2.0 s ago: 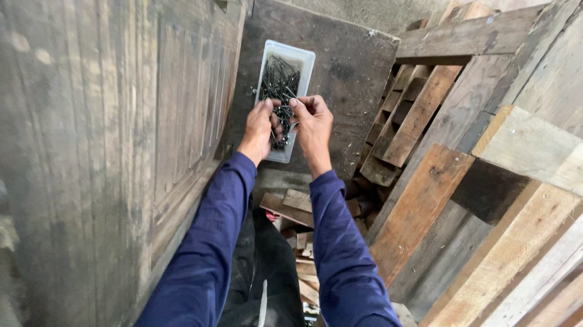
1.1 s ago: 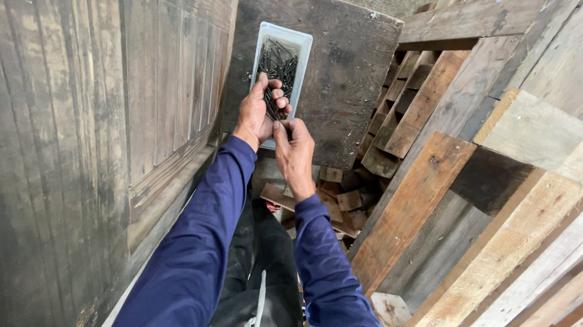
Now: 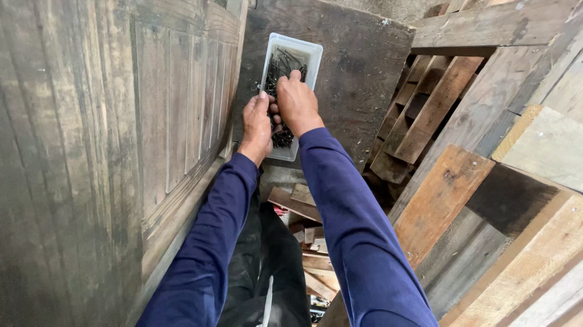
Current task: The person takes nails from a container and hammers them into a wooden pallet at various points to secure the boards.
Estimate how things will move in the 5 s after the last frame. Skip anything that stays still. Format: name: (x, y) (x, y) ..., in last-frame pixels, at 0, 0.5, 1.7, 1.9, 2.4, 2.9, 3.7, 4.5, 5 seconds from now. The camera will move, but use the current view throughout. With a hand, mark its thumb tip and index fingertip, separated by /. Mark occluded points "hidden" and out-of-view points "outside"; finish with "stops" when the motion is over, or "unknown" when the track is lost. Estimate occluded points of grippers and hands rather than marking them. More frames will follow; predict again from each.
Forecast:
claw hammer with black handle: hidden hidden (346, 289) (346, 289) (346, 289) (346, 294) (394, 314) (498, 262) (516, 262)
handful of dark nails: (272, 116) (279, 122) outside outside outside outside (430, 326) outside outside
left hand: (262, 92)/(272, 100) (285, 100)/(284, 101) outside outside outside outside outside/(425, 326) outside outside
right hand: (281, 91)/(285, 88) (284, 119)/(286, 125) outside outside outside (347, 307)/(346, 310) outside (505, 307)/(496, 299) (533, 307)/(520, 292)

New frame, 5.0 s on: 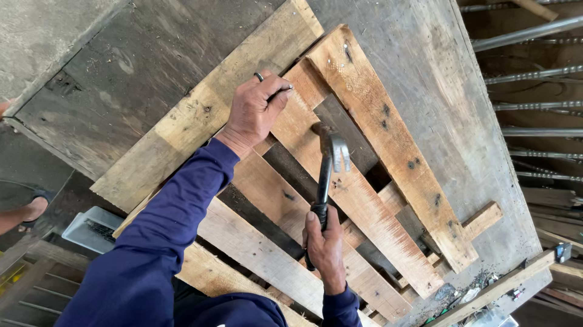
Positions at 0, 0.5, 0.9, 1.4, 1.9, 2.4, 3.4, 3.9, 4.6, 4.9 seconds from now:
claw hammer with black handle: (325, 180) (324, 154) (355, 173) (321, 185) (303, 186) (280, 196) (274, 152) (297, 179) (419, 248) (407, 165)
handful of dark nails: (273, 94) (276, 98) (234, 80) (259, 103) (247, 94) (247, 86) (234, 60) hidden hidden hidden
left hand: (289, 93)/(288, 88) (292, 97)/(290, 96) (250, 70)/(255, 69) (281, 108)/(276, 90) (272, 95)/(269, 85) (272, 84)/(268, 76) (255, 64)/(255, 65) (268, 57)/(257, 46) (260, 60)/(245, 56) (256, 59)/(246, 56)
right hand: (308, 214)/(310, 208) (312, 198)/(314, 196) (316, 213)/(316, 204) (303, 221)/(301, 220) (292, 221)/(299, 215) (301, 223)/(314, 211) (279, 198)/(287, 190) (288, 211)/(290, 208) (321, 224)/(326, 209) (345, 200)/(339, 194)

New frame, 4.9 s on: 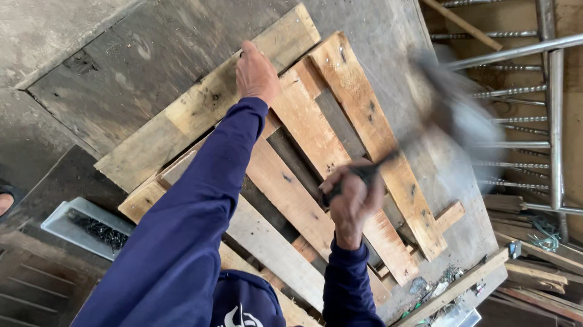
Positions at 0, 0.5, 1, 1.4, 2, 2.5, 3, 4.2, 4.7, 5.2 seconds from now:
claw hammer with black handle: (401, 150) (443, 219) (426, 193) (329, 155) (315, 152) (306, 157) (311, 143) (341, 184) (306, 138) (286, 181)
handful of dark nails: hidden hidden hidden (255, 98) (256, 101) (259, 93) (261, 97) (230, 87) (189, 93) (230, 126)
left hand: (264, 59)/(255, 56) (263, 61)/(260, 66) (253, 58)/(252, 56) (252, 71)/(259, 69) (255, 80)/(261, 85) (275, 91)/(272, 83) (275, 94)/(274, 87) (233, 71)/(231, 66) (207, 86)/(212, 89) (244, 115)/(241, 107)
right hand: (354, 174)/(347, 171) (395, 222)/(379, 190) (343, 188)/(345, 180) (311, 190)/(312, 188) (300, 180)/(300, 185) (299, 185)/(301, 191) (308, 178)/(308, 184) (309, 197)/(306, 184) (304, 165)/(307, 171) (281, 211)/(285, 218)

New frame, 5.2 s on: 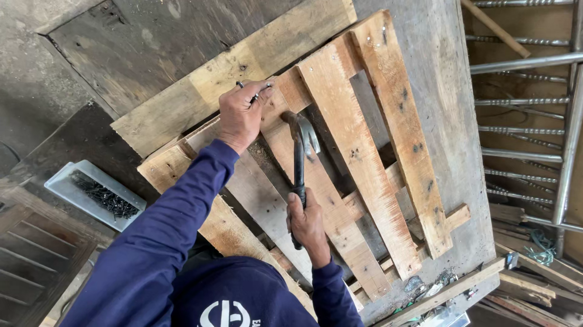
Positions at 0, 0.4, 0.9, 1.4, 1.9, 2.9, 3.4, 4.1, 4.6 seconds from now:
claw hammer with black handle: (300, 165) (299, 165) (311, 148) (294, 181) (275, 175) (273, 164) (315, 172) (447, 251) (426, 259)
handful of dark nails: (256, 97) (258, 98) (264, 104) (242, 105) (235, 95) (210, 85) (247, 104) (246, 104) (241, 100)
left hand: (273, 89)/(271, 80) (273, 94)/(272, 85) (273, 100)/(275, 90) (262, 112)/(263, 93) (258, 102)/(259, 85) (232, 89)/(233, 80) (264, 106)/(263, 96) (260, 106)/(258, 98) (256, 104)/(255, 96)
right hand: (290, 194)/(292, 203) (292, 193)/(294, 200) (305, 184)/(303, 192) (285, 205)/(284, 212) (289, 203)/(304, 197) (269, 204)/(277, 199) (303, 205)/(299, 205) (394, 248)/(376, 214) (362, 243)/(349, 204)

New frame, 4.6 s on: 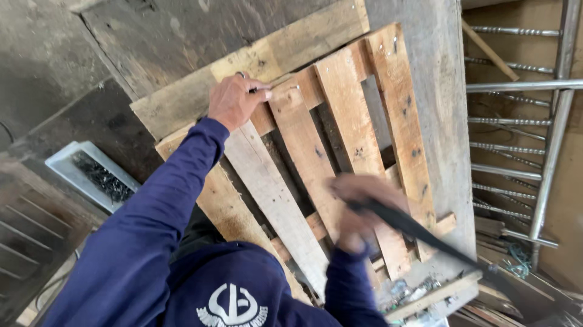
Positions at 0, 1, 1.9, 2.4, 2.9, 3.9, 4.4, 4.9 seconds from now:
claw hammer with black handle: (433, 241) (323, 168) (309, 149) (303, 145) (305, 151) (308, 150) (309, 144) (307, 143)
handful of dark nails: (252, 91) (254, 95) (243, 96) (244, 114) (252, 113) (269, 100) (230, 59) (224, 52)
left hand: (267, 95)/(266, 88) (268, 97)/(266, 91) (243, 81)/(257, 68) (246, 99)/(255, 95) (258, 105)/(259, 105) (285, 96)/(285, 90) (238, 50)/(236, 56) (232, 46)/(229, 53)
right hand: (373, 226)/(360, 190) (302, 172)/(308, 168) (299, 176)/(299, 180) (294, 174)/(292, 179) (293, 182)/(293, 187) (296, 183)/(297, 189) (312, 178)/(311, 179) (313, 180)/(309, 179)

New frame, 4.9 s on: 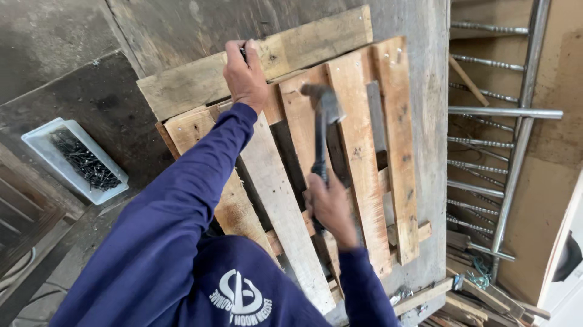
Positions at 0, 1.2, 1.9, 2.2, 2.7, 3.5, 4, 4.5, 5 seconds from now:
claw hammer with black handle: (320, 145) (497, 267) (404, 110) (324, 141) (277, 198) (275, 181) (279, 158) (313, 180) (305, 163)
handful of dark nails: (244, 54) (241, 71) (217, 71) (208, 125) (231, 129) (236, 108) (242, 105) (201, 96) (250, 196)
left hand: (254, 49)/(248, 55) (247, 59)/(243, 60) (233, 61)/(235, 59) (218, 113)/(216, 117) (246, 114)/(250, 118) (262, 106)/(260, 99) (261, 109)/(259, 104) (218, 90)/(226, 99) (246, 174)/(251, 189)
right hand: (324, 180)/(318, 180) (437, 258)/(420, 206) (355, 157)/(347, 152) (316, 169)/(311, 174) (270, 225)/(269, 232) (263, 206)/(261, 213) (271, 196)/(269, 200) (278, 210)/(275, 209) (256, 203)/(270, 190)

